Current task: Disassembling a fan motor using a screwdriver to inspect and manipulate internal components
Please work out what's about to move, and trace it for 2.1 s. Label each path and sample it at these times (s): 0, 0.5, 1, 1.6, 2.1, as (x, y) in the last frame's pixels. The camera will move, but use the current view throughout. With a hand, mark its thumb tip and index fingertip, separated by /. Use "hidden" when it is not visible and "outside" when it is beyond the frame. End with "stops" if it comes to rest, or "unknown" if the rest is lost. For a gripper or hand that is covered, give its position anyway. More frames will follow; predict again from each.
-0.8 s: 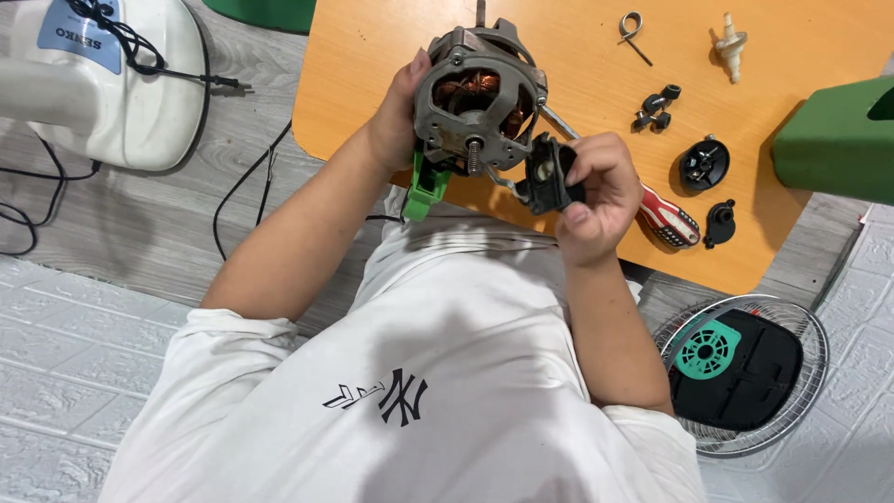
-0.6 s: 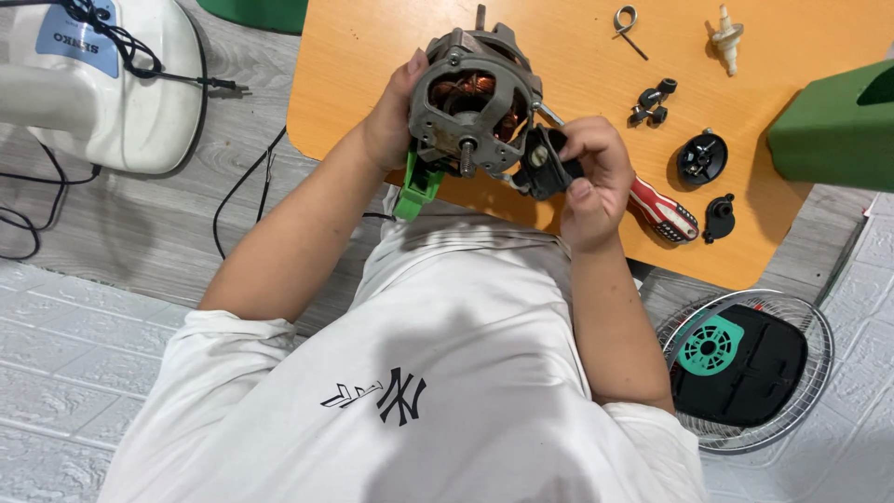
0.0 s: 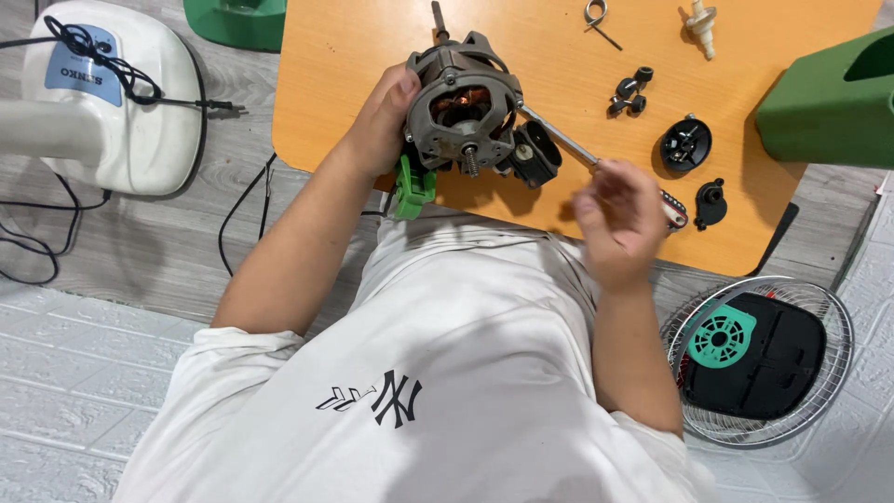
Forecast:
metal fan motor with green bracket: (462, 106) (464, 106) (470, 115) (430, 118) (451, 107)
red and white handled screwdriver: (592, 163) (592, 163) (592, 163) (606, 181) (666, 214)
left hand: (402, 89)/(430, 106) (410, 89)/(462, 77) (431, 114)/(463, 66) (381, 111)/(415, 87) (421, 94)/(424, 103)
right hand: (585, 195)/(606, 166) (710, 213)/(750, 197) (692, 204)/(719, 193) (608, 214)/(648, 193) (709, 262)/(730, 248)

